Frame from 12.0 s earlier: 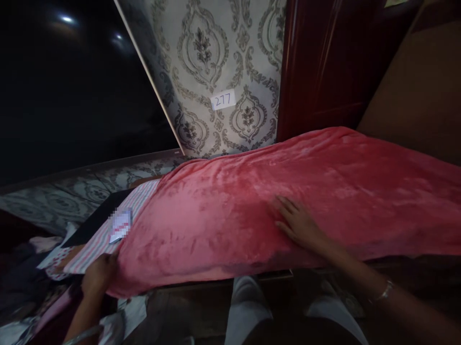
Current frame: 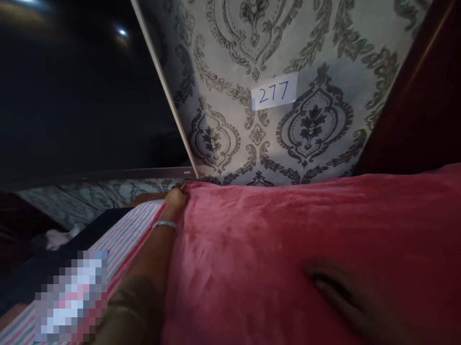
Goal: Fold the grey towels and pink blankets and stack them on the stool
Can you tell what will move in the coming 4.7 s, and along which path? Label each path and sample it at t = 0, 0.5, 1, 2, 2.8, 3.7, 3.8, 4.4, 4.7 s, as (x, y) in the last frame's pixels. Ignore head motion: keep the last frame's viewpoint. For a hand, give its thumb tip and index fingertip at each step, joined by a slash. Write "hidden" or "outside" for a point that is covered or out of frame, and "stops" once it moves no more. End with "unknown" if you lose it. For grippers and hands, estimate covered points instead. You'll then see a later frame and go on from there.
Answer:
pink fleece blanket: (317, 254) (308, 259) (311, 283) (349, 330) (354, 290) (358, 257) (351, 256) (350, 254) (355, 253)
left hand: (185, 193)/(183, 190) (168, 214)/(167, 214) (143, 250)/(141, 256) outside (274, 215)/(268, 201) (268, 216)/(264, 202) stops

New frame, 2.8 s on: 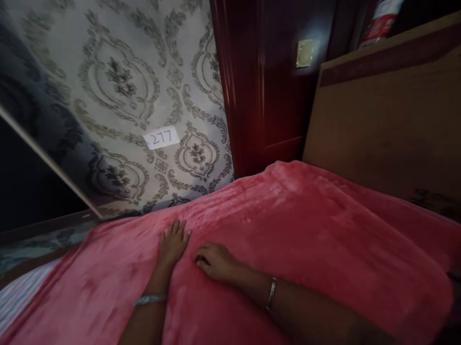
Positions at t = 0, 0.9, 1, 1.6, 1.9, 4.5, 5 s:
pink fleece blanket: (234, 264) (240, 240) (238, 241) (238, 240) (240, 238) (242, 235) (240, 260)
right hand: (198, 265)/(191, 265) (261, 173)/(255, 168) (253, 178)/(248, 173) (260, 175)/(257, 177) (279, 173)/(275, 174) (317, 174)/(313, 171) (287, 204)/(282, 195)

